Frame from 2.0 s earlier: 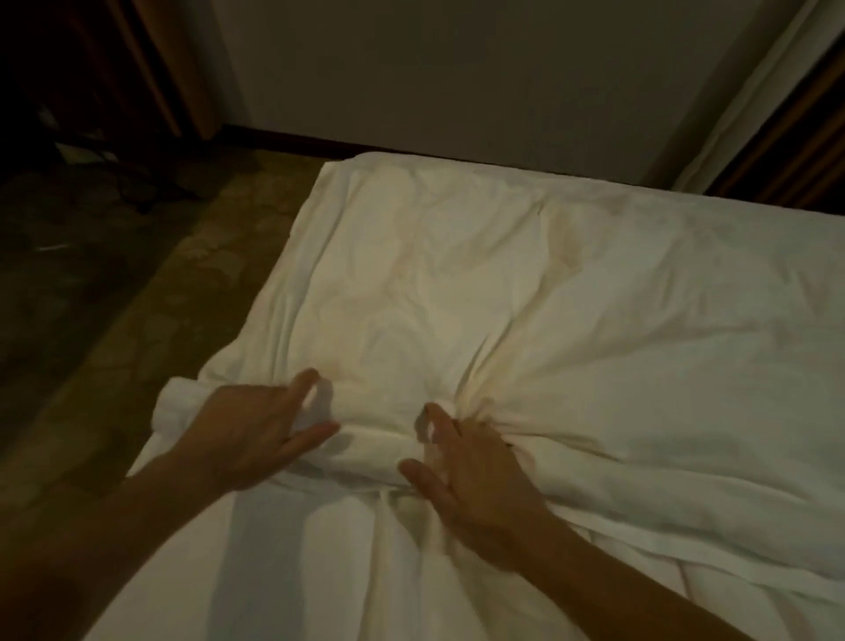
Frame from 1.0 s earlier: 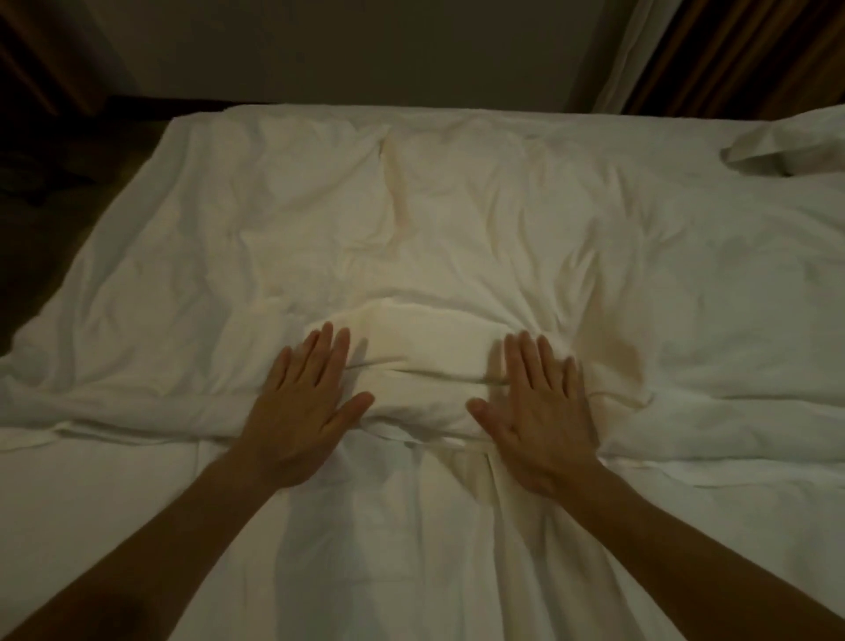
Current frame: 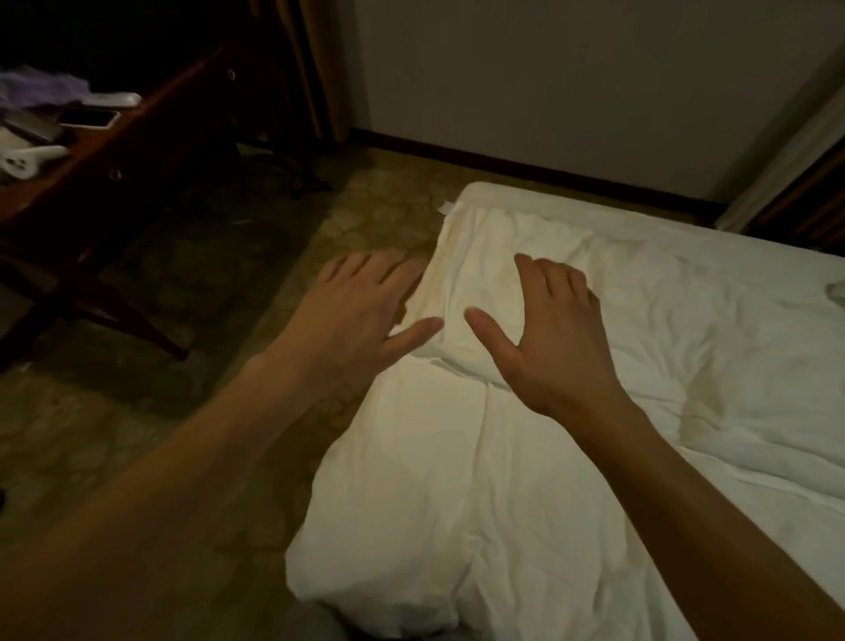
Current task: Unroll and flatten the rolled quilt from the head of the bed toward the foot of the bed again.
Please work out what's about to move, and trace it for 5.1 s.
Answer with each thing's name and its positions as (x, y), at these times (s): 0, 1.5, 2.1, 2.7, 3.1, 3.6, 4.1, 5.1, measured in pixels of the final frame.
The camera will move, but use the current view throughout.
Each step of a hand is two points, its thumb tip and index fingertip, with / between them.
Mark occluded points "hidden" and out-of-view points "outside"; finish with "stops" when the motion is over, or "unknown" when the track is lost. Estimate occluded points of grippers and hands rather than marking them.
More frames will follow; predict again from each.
white quilt: (687, 423) (687, 423) (687, 423) (687, 423) (687, 423) (687, 423) (687, 423) outside
left hand: (438, 313)/(419, 256) (382, 8)/(425, 7) outside outside outside outside outside outside
right hand: (472, 303)/(513, 253) (391, 29)/(445, 53) outside outside outside outside outside outside

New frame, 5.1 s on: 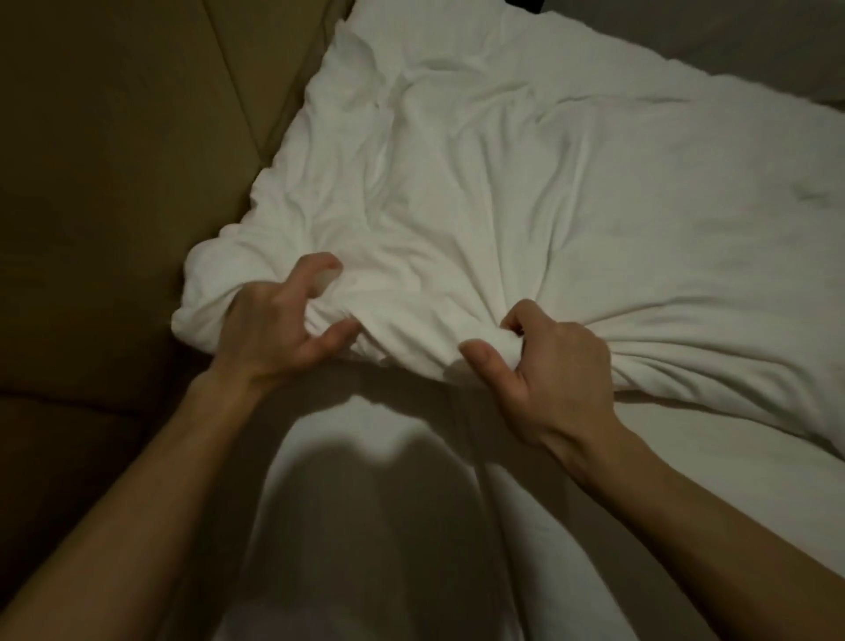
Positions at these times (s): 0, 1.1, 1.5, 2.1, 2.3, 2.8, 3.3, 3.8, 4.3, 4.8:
white quilt: (581, 225) outside outside outside outside outside outside outside outside outside
left hand: (359, 304)/(330, 254) outside outside/(496, 621) outside outside/(786, 564) outside outside outside outside outside
right hand: (466, 339)/(505, 334) outside outside outside outside outside outside outside outside outside

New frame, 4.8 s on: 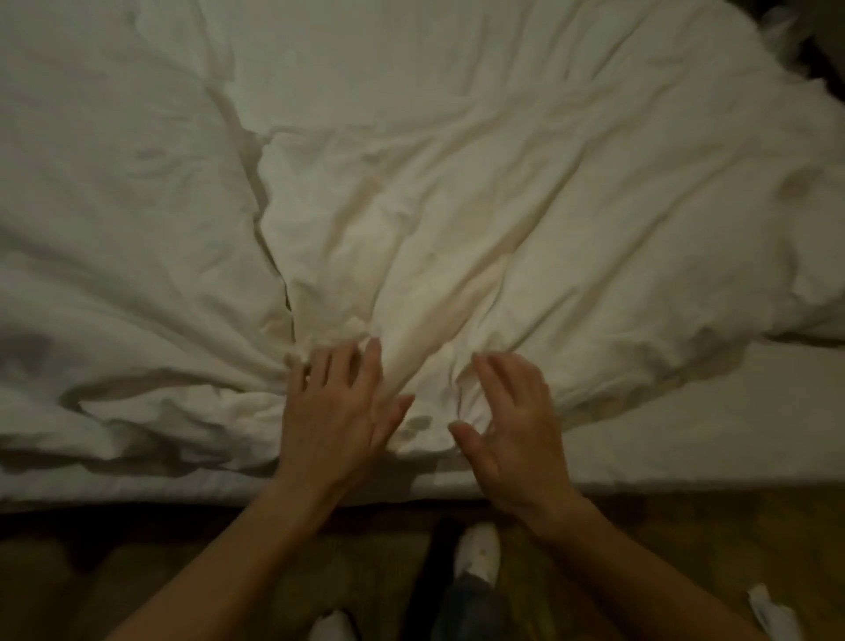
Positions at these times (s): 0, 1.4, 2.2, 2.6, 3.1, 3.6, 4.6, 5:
white quilt: (396, 198) (571, 241) (720, 228) (755, 228) (794, 259) (818, 271) outside (755, 132)
left hand: (408, 384)/(369, 350) (593, 370)/(534, 396) (797, 325)/(731, 298) (795, 298)/(738, 312) outside/(789, 394) outside outside (844, 157)/(772, 165)
right hand: (447, 406)/(476, 355) (618, 386)/(607, 389) (820, 324)/(804, 293) outside/(793, 306) outside outside outside (825, 153)/(745, 142)

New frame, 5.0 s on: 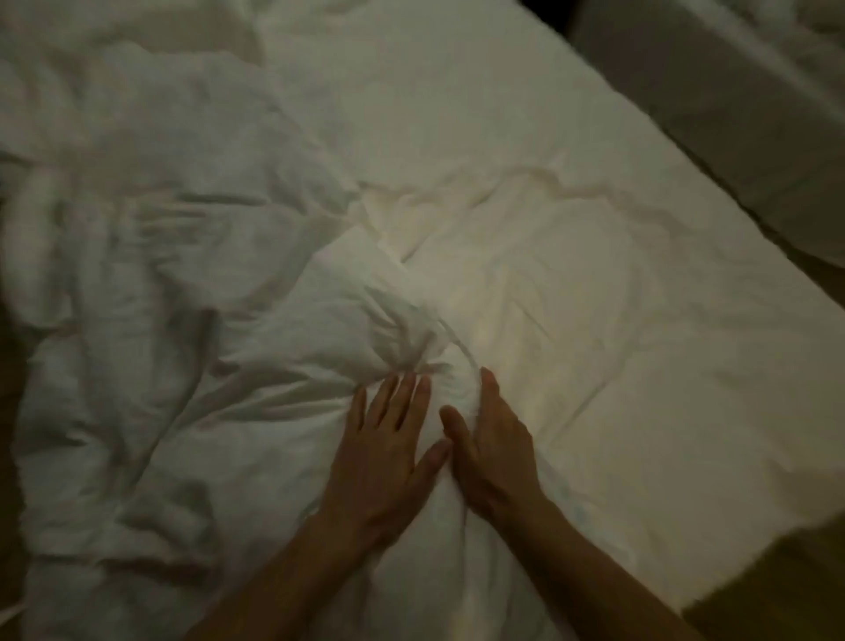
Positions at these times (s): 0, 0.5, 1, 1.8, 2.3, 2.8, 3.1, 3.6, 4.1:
white quilt: (357, 264) (470, 360) (522, 472) (474, 298) (395, 247) (391, 199) (352, 137) (324, 99) (339, 71)
left hand: (445, 432)/(423, 373) (500, 546)/(431, 492) outside/(450, 602) (499, 389)/(414, 338) (372, 261)/(320, 236) (394, 268)/(348, 251) (348, 196)/(299, 182) (314, 123)/(270, 119) (334, 126)/(291, 117)
right hand: (444, 407)/(485, 364) (542, 519)/(546, 417) (672, 637)/(620, 513) (487, 358)/(499, 305) (377, 228)/(403, 216) (413, 263)/(446, 229) (368, 175)/(406, 151) (300, 94)/(328, 142) (358, 80)/(382, 118)

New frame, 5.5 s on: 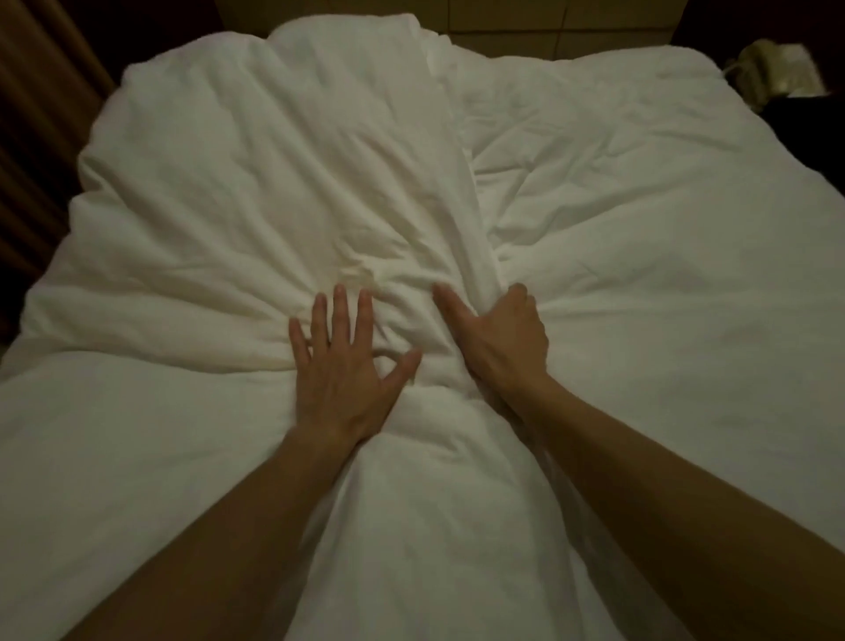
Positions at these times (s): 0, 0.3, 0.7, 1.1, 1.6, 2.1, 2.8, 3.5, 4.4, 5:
white quilt: (449, 317) (436, 298) (409, 308) (414, 278) (426, 285) (412, 292) (417, 221) (443, 172) (432, 163) (426, 163)
left hand: (418, 348)/(364, 294) (409, 359)/(361, 314) (396, 357)/(353, 310) (402, 360)/(361, 321) (407, 374)/(370, 328) (404, 358)/(369, 323) (397, 219)/(355, 197) (432, 84)/(388, 49) (412, 56)/(382, 29) (410, 90)/(387, 75)
right hand: (436, 281)/(500, 288) (422, 269)/(481, 273) (434, 279)/(464, 294) (430, 286)/(468, 302) (423, 276)/(467, 297) (433, 286)/(469, 299) (400, 147)/(426, 170) (467, 102)/(479, 139) (446, 171)/(459, 200) (441, 156)/(462, 171)

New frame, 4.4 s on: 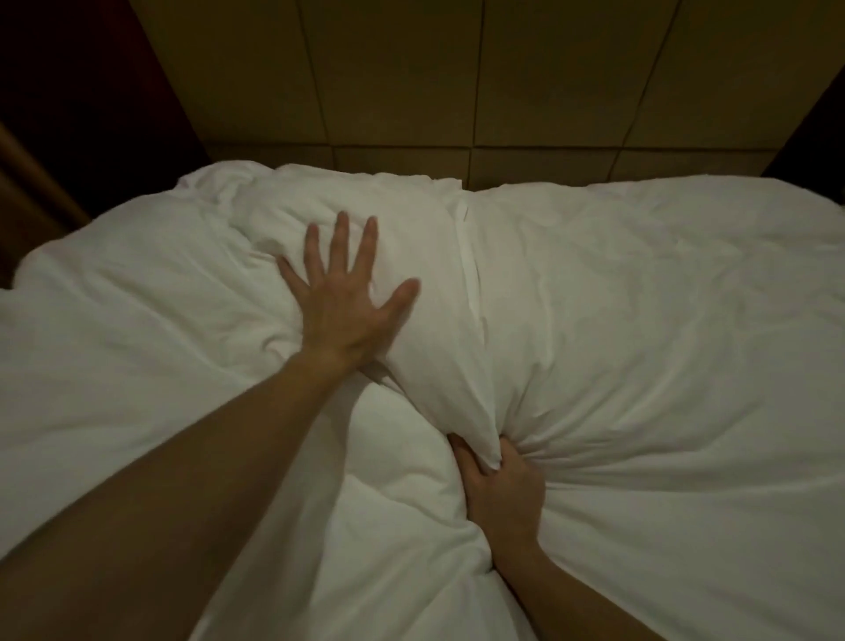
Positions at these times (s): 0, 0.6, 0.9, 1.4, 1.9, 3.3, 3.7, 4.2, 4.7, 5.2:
white quilt: (436, 423) (425, 412) (409, 371) (406, 365) (432, 350) (445, 515) (490, 620) (458, 570) stops
left hand: (409, 281)/(368, 224) (408, 304)/(379, 262) (402, 302)/(381, 274) (399, 307)/(389, 295) (444, 288)/(426, 254) (448, 598)/(402, 529) (450, 591)/(396, 525) outside unknown
right hand: (456, 439)/(475, 467) (449, 439)/(481, 452) (370, 211)/(445, 211) (395, 238)/(417, 274) (458, 238)/(473, 264) (462, 474)/(503, 407) outside/(563, 574) outside unknown

